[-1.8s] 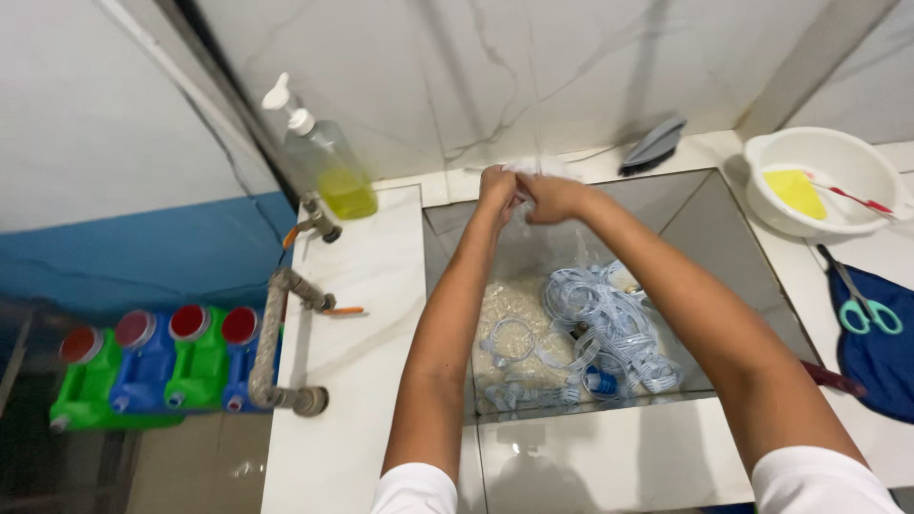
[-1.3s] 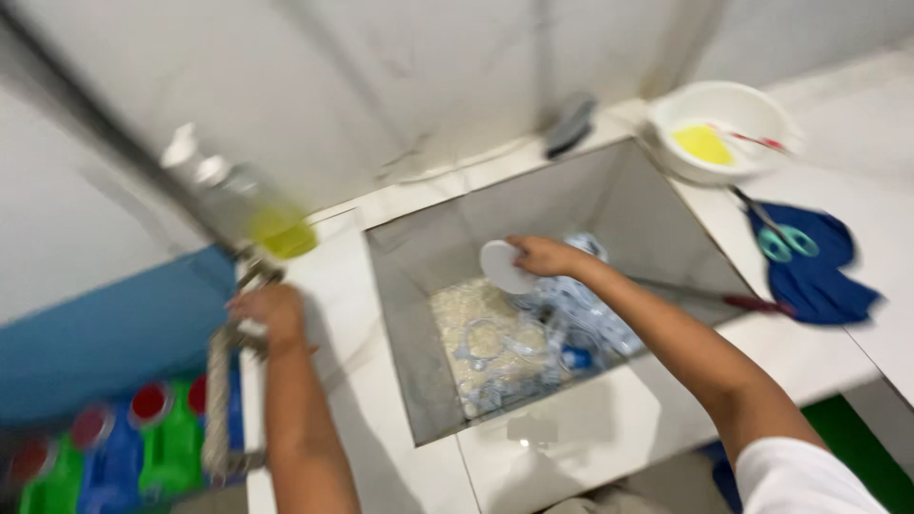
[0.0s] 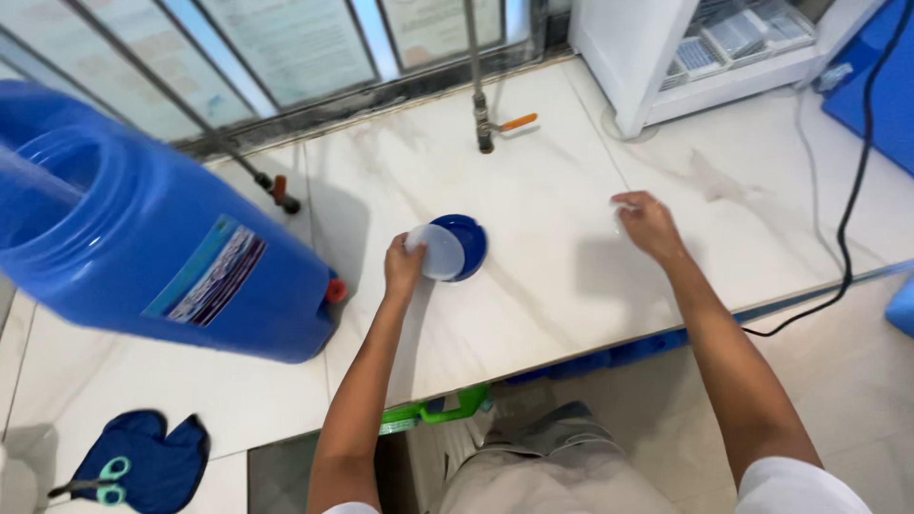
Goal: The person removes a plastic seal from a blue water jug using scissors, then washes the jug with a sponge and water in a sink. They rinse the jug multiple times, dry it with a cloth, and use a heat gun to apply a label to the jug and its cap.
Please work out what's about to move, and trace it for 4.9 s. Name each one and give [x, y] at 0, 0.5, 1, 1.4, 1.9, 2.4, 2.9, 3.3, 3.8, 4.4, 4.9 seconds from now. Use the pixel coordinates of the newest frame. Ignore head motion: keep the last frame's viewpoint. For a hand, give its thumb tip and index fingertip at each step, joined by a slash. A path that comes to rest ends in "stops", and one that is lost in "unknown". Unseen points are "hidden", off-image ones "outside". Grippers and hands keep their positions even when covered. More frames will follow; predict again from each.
red and black heat gun: hidden outside outside outside outside outside [461, 194] [450, 229] [442, 247] [434, 258] [414, 255]
small printed shrink seal: hidden hidden hidden [669, 84] [577, 114] [420, 229] [330, 313] [316, 292] [321, 294] stops
left hand: [423, 235]/[404, 224] [412, 237]/[383, 226] [541, 185]/[534, 177] [611, 126]/[606, 127] [541, 122]/[532, 121] [390, 231]/[390, 243] [332, 313]/[322, 312] [334, 297]/[326, 284] [348, 297]/[330, 281] [309, 303]/[317, 283] [314, 303]/[321, 287]
right hand: [620, 204]/[613, 194] [640, 87]/[639, 78] [643, 79]/[644, 72] [657, 99]/[653, 93] unknown

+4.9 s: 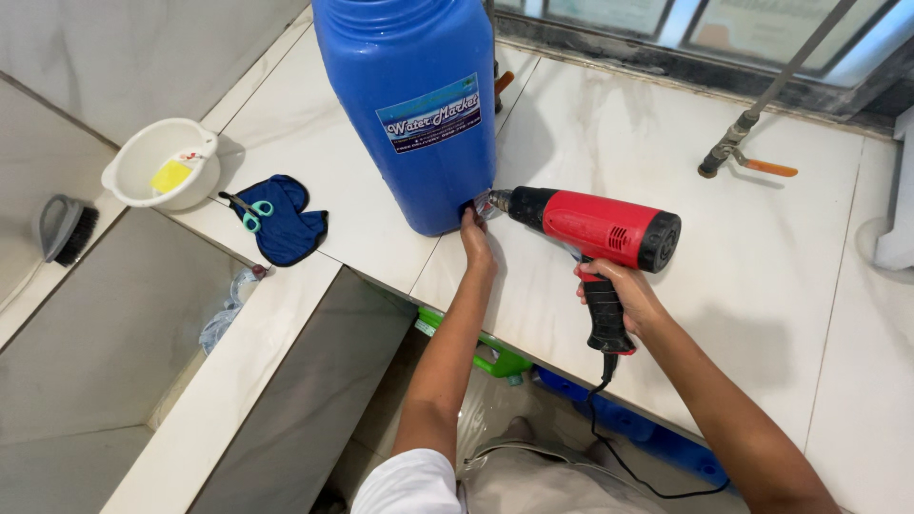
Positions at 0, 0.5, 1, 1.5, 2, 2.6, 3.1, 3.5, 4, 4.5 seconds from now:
red and black heat gun: [593, 226] [597, 229] [590, 228] [677, 226] outside outside outside outside outside outside
small printed shrink seal: hidden hidden hidden hidden hidden hidden outside [633, 117] outside outside
left hand: [465, 203]/[478, 194] [462, 207]/[473, 194] [460, 207]/[476, 193] [451, 199]/[472, 190] outside outside outside [620, 115]/[620, 106] outside outside
right hand: [585, 265]/[580, 266] [591, 265]/[587, 265] [584, 267]/[580, 266] [683, 278]/[662, 271] outside outside outside outside/[898, 223] [713, 9]/outside outside

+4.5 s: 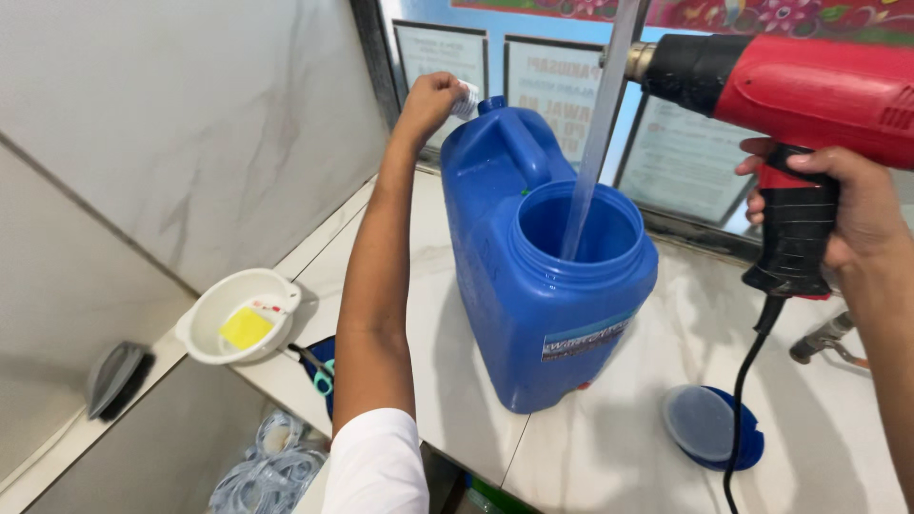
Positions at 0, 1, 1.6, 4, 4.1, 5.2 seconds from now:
large blue jug cap: [720, 430] [720, 430] [720, 430] [720, 430] [720, 430] [697, 413]
red and black heat gun: [800, 93] [689, 46] [665, 47] hidden hidden hidden
small printed shrink seal: [466, 100] [496, 106] [496, 107] hidden hidden hidden
left hand: [466, 84]/[464, 96] [504, 115]/[488, 85] [501, 107]/[470, 76] [662, 407]/[671, 397] [620, 420]/[628, 403] [661, 440]/[665, 430]
right hand: [802, 163]/[755, 155] [700, 134]/[680, 137] [683, 125]/[666, 127] outside outside outside

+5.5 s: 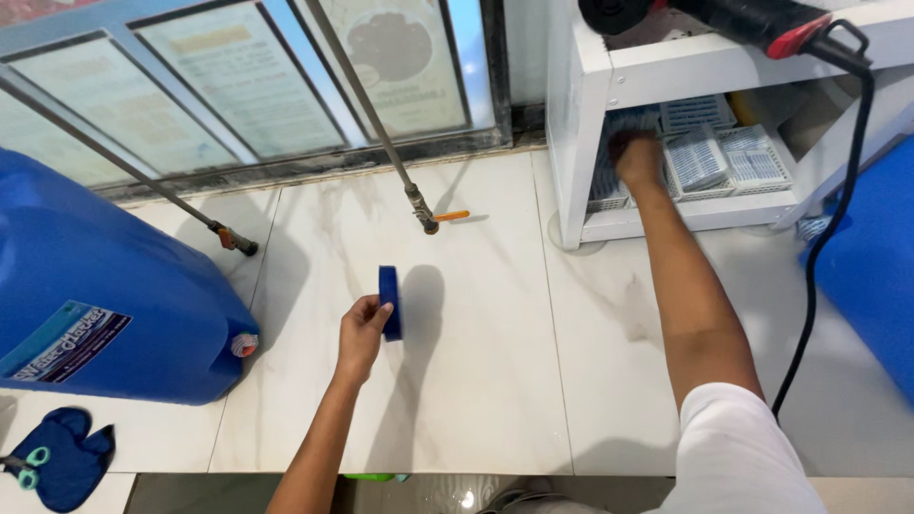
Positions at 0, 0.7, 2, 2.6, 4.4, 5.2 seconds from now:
large blue jug cap: [388, 303] [533, 274] [455, 259] [473, 272] [432, 232] [348, 242]
red and black heat gun: [693, 14] [693, 14] [693, 14] [693, 14] [659, 9] [675, 121]
large printed shrink band: hidden [592, 221] [462, 259] [466, 272] [434, 231] [351, 237]
left hand: [390, 304]/[391, 301] [502, 253]/[521, 256] [417, 253]/[426, 252] [442, 274]/[456, 267] [425, 231]/[431, 213] [331, 231]/[335, 223]
right hand: [616, 138]/[611, 134] [607, 220]/[601, 191] [519, 293]/[499, 251] [502, 271]/[499, 227] [676, 2]/outside [690, 126]/[686, 102]

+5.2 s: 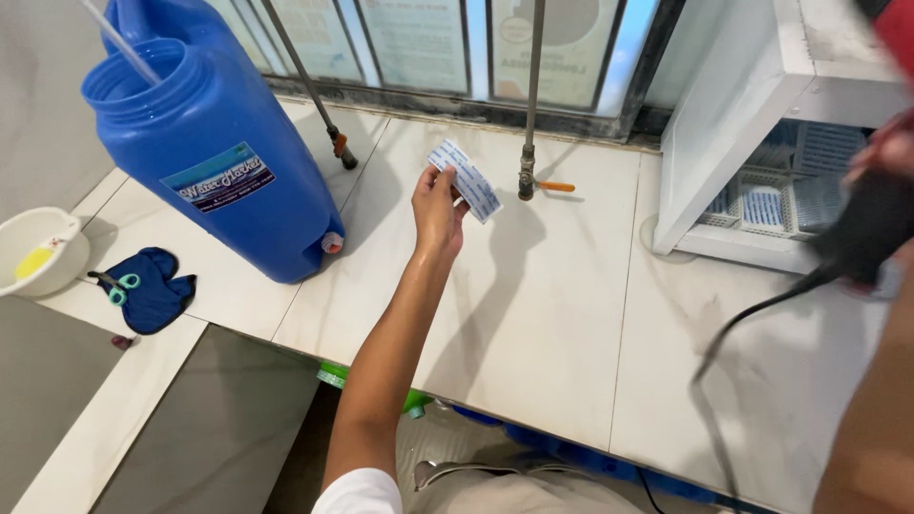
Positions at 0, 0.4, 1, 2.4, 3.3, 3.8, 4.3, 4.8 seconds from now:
large blue jug cap: [464, 183] [452, 182] [440, 191] [463, 225] [428, 201] [425, 194] [431, 185] [443, 174]
red and black heat gun: [883, 143] [631, 295] [597, 301] [649, 266] [608, 290] [594, 311] [588, 312] [633, 292]
large printed shrink band: [464, 180] [452, 179] [441, 188] [453, 225] [428, 199] [425, 185] [431, 177] [451, 168]
left hand: [449, 168]/[453, 163] [434, 169]/[436, 164] [421, 178]/[422, 172] [418, 211]/[425, 202] [405, 195]/[413, 191] [379, 194]/[405, 180] [387, 183]/[412, 169] [477, 214]/[476, 200]
right hand: [850, 167]/[851, 144] [603, 332]/[597, 314] [576, 341]/[571, 324] [649, 306]/[617, 306] [592, 338]/[581, 323] [571, 350]/[572, 332] [567, 352]/[565, 334] [611, 340]/[603, 319]

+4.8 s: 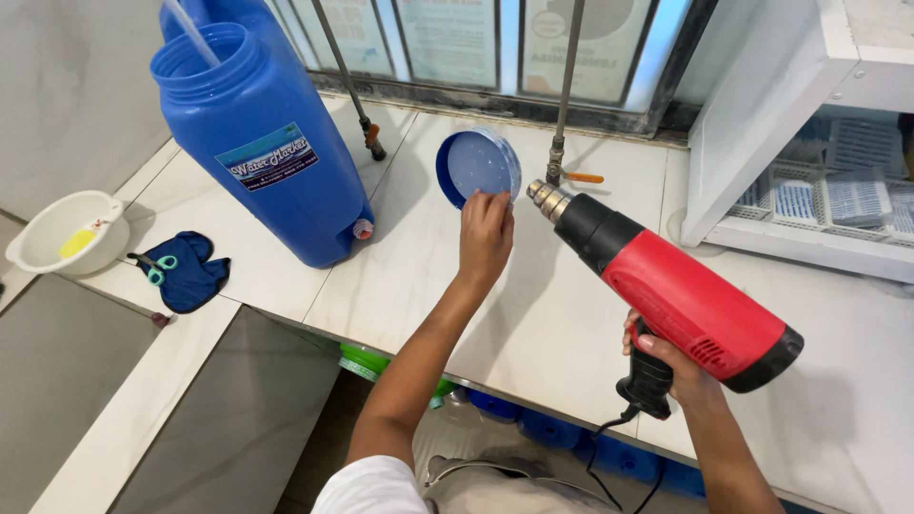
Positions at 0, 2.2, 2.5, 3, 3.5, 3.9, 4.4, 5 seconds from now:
translucent round inner lid: [480, 166] [450, 242] [452, 243] [468, 252] [447, 257] [447, 257] hidden hidden
large blue jug cap: [477, 167] [447, 241] [449, 242] [467, 252] [450, 254] [450, 254] hidden hidden
large printed shrink band: [486, 161] [453, 247] [453, 247] [471, 260] [453, 257] [453, 257] hidden hidden
dark blue cloth: [188, 270] [188, 270] [188, 270] [188, 270] [175, 274] [160, 243] [114, 250] hidden
left hand: [508, 210]/[507, 195] [448, 231]/[441, 226] [454, 228]/[444, 226] [466, 220]/[463, 220] [264, 285]/[238, 282] [139, 231]/[139, 217] [73, 254]/[87, 235] [85, 350]/[106, 341]

